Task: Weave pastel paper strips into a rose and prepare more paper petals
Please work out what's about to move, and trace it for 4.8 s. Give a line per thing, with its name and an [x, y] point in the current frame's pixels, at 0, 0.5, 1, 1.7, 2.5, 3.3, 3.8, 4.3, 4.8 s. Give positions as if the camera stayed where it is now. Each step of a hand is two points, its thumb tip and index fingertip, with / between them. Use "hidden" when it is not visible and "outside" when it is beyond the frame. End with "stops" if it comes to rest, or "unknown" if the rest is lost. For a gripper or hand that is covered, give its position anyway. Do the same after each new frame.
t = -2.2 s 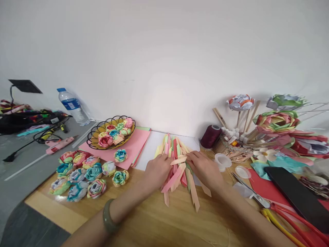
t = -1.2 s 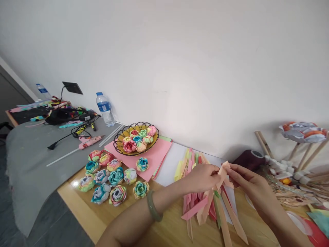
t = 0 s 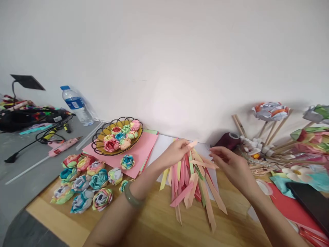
peach folded paper strip: [191, 145] [188, 143] [190, 150] [197, 154] [177, 147] [169, 184] [163, 177] [161, 174] [147, 161]
left hand: [194, 146]/[194, 152] [188, 139]/[195, 146] [190, 143]/[197, 148] [200, 151]/[206, 152] [184, 150]/[185, 149] [173, 179]/[178, 183] [167, 173]/[171, 183] [160, 166]/[166, 177] [151, 159]/[156, 164]

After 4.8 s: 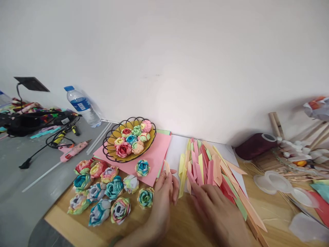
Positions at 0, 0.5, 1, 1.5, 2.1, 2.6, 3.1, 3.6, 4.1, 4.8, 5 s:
peach folded paper strip: [167, 171] [167, 178] [168, 181] [177, 177] hidden hidden hidden hidden [173, 179] hidden hidden
yellow folded paper strip: [184, 177] [184, 177] [180, 178] [182, 179] [180, 177] [180, 176] [178, 180] [179, 177] [177, 187] [176, 187] [176, 183]
left hand: [173, 169]/[176, 173] [171, 170]/[173, 172] [169, 170]/[174, 170] [180, 179]/[184, 174] [184, 179]/[189, 182] [184, 180]/[189, 184] [180, 178]/[188, 184] [183, 179]/[188, 188] [178, 176]/[181, 180] [180, 177]/[183, 174] [180, 175]/[185, 181]
right hand: [197, 195]/[193, 184] [207, 184]/[203, 175] [190, 186]/[190, 194] [183, 191]/[185, 202] [183, 196]/[179, 196] [182, 199]/[177, 196] [184, 197]/[181, 202] [185, 197]/[181, 204] [200, 182]/[200, 189] [192, 176]/[198, 184] [194, 176]/[195, 178]

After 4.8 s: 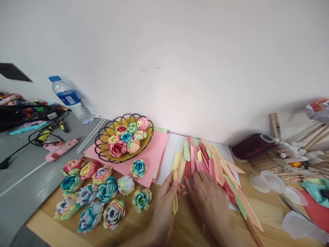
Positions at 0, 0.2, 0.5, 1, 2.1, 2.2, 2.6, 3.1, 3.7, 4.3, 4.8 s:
yellow folded paper strip: [175, 192] [176, 188] [177, 189] [178, 187] [176, 186] [176, 186] [174, 189] [180, 195] [189, 203] [186, 186] [184, 185]
red folded paper strip: [188, 169] [188, 169] [189, 166] [189, 167] [183, 184] [182, 185] [177, 188] [183, 184] [188, 199] [185, 184] [183, 181]
left hand: [178, 178]/[181, 175] [179, 177]/[183, 183] [179, 177]/[183, 184] [179, 178]/[180, 175] [177, 176]/[178, 169] [177, 176]/[178, 170] [177, 178]/[180, 176] [187, 192]/[183, 173] [191, 189]/[194, 182] [193, 189]/[194, 189] [190, 188]/[189, 183]
right hand: [189, 176]/[196, 184] [191, 177]/[193, 178] [195, 180]/[191, 177] [200, 183]/[192, 176] [186, 196]/[184, 190] [185, 196]/[183, 191] [179, 202]/[175, 195] [182, 200]/[176, 191] [190, 207]/[182, 209] [189, 201]/[183, 214] [194, 203]/[185, 209]

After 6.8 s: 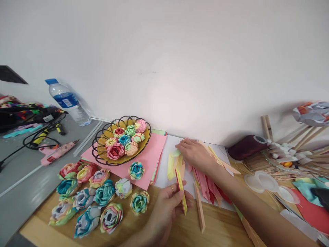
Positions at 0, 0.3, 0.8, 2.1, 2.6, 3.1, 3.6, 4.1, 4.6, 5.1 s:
red folded paper strip: hidden [177, 183] [182, 182] hidden hidden hidden [185, 182] [184, 182] [186, 185] [198, 198]
green folded paper strip: [177, 152] [191, 155] [189, 191] [189, 192] [187, 187] [188, 187] [189, 187] [187, 188] [189, 191] [200, 200]
left hand: [186, 188]/[187, 182] [185, 186]/[185, 179] [193, 193]/[196, 181] [194, 195]/[199, 182] [190, 191]/[195, 178] [190, 192]/[194, 178] [192, 193]/[198, 182] [193, 193]/[199, 184] [195, 195]/[200, 194] [201, 208]/[204, 207]
right hand: [183, 150]/[175, 150] [191, 154]/[187, 150] [188, 186]/[189, 188] [191, 185]/[190, 188] [191, 189]/[190, 180] [192, 189]/[187, 185] [190, 186]/[189, 192] [190, 187]/[186, 191] [195, 184]/[190, 181] [200, 184]/[194, 187]

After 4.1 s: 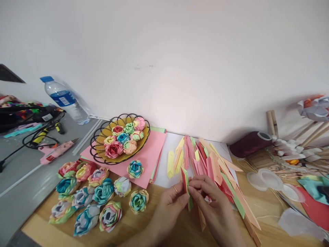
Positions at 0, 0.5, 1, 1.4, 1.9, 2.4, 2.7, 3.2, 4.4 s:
red folded paper strip: [184, 181] [186, 185] [199, 198] [200, 197] [199, 197] [197, 199] [199, 198] [202, 203] [210, 211]
green folded paper strip: [187, 187] [189, 190] [202, 200] [203, 199] [203, 193] [200, 202] [201, 201] [204, 206] hidden
left hand: [193, 192]/[199, 183] [195, 195]/[201, 193] [201, 209]/[205, 207] [201, 211]/[202, 225] [201, 207]/[203, 223] [201, 205]/[196, 217] [197, 202]/[198, 216] [202, 207]/[198, 218] [213, 231]/[207, 240]
right hand: [190, 186]/[186, 190] [195, 183]/[190, 180] [200, 183]/[194, 186] [200, 190]/[192, 190] [196, 198]/[195, 204] [195, 192]/[196, 199] [200, 187]/[195, 192] [204, 190]/[201, 201] [204, 211]/[204, 225]

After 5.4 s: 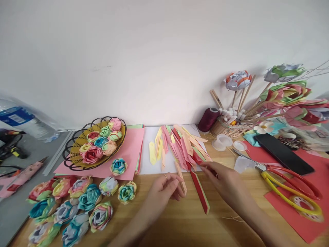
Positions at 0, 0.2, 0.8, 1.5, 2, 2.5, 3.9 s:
green folded paper strip: hidden hidden [195, 132] [160, 157] [181, 138] [164, 149] [164, 149]
red folded paper strip: hidden hidden hidden [167, 177] [166, 171] [166, 169] [167, 172]
peach folded paper strip: [180, 177] [180, 177] [180, 177] [180, 177] [180, 177] [180, 177] [164, 166]
left hand: [183, 179]/[183, 183] [182, 177]/[182, 183] [180, 177]/[181, 182] [171, 167]/[173, 165] [171, 168]/[169, 164] [168, 165]/[169, 166] [166, 165]/[170, 164]
right hand: [201, 168]/[197, 167] [195, 158]/[195, 161] [202, 149]/[203, 154] [169, 168]/[173, 167] [185, 144]/[188, 149] [178, 145]/[175, 146] [175, 161]/[169, 165]

